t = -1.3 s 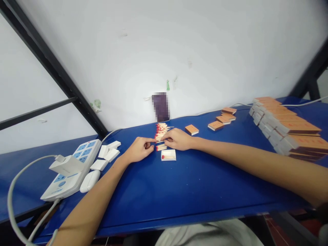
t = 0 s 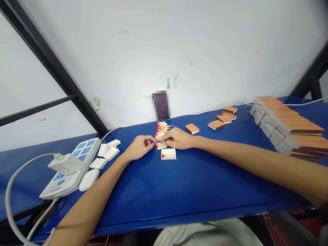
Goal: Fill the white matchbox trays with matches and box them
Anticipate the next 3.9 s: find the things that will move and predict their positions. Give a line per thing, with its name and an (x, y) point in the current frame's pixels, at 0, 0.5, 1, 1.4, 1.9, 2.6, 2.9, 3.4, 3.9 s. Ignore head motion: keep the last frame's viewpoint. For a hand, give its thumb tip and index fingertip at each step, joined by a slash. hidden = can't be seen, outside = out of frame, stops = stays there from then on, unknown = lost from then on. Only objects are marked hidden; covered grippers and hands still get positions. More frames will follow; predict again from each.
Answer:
left hand: (155, 145)/(156, 145) (154, 145)/(156, 146) (154, 145)/(156, 145) (154, 145)/(156, 145) (155, 145)/(156, 145) (161, 148)/(158, 147) stops
right hand: (168, 142)/(160, 144) (168, 141)/(160, 146) (168, 143)/(159, 147) (168, 143)/(159, 148) (168, 144)/(159, 150) (166, 140)/(160, 142) (164, 138)/(167, 142) (164, 148)/(169, 146) (171, 156)/(169, 148)

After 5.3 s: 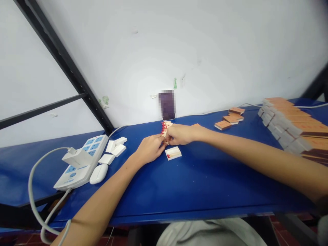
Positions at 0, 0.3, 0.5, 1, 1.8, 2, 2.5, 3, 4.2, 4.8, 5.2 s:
small bunch of red-tipped matches: (167, 142) (167, 143) (167, 143) (167, 142) (166, 141) (166, 141) (166, 141) (166, 141) (168, 146) (170, 149) (171, 150)
left hand: (166, 144)/(164, 145) (167, 144)/(164, 145) (167, 144)/(163, 144) (167, 144)/(163, 143) (165, 143)/(161, 142) (166, 142)/(161, 141) (165, 142)/(161, 141) (164, 143)/(161, 141) (168, 148)/(167, 148) (167, 151)/(170, 151) (168, 154)/(171, 150)
right hand: (171, 143)/(174, 146) (170, 144)/(175, 145) (170, 143)/(176, 145) (170, 143)/(174, 144) (167, 142)/(167, 143) (167, 142)/(168, 143) (166, 143)/(169, 144) (168, 143)/(172, 143) (175, 148)/(180, 149) (176, 152)/(179, 152) (177, 150)/(180, 151)

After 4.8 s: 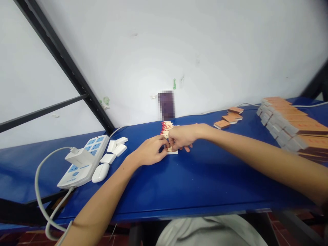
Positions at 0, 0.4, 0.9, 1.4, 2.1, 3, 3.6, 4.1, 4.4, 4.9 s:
white matchbox tray: (172, 150) (172, 149) (172, 146) (172, 146) (174, 148) (175, 148) (174, 147) (175, 146) (176, 151) (180, 151)
small bunch of red-tipped matches: (170, 148) (171, 149) (170, 146) (171, 147) (172, 148) (174, 148) (173, 147) (174, 145) (175, 150) (178, 150)
left hand: (166, 150)/(170, 150) (168, 153)/(171, 150) (168, 150)/(170, 146) (168, 150)/(170, 145) (169, 152)/(169, 149) (172, 151)/(174, 151) (170, 152)/(169, 145) (171, 150)/(165, 148) (172, 156)/(165, 151) (174, 156)/(167, 152)
right hand: (176, 151)/(179, 151) (177, 149)/(180, 150) (178, 146)/(180, 149) (179, 143)/(180, 147) (177, 151)/(180, 151) (176, 141)/(177, 144) (181, 141)/(183, 142) (169, 133)/(168, 135) (166, 128)/(169, 131) (181, 144)/(178, 145)

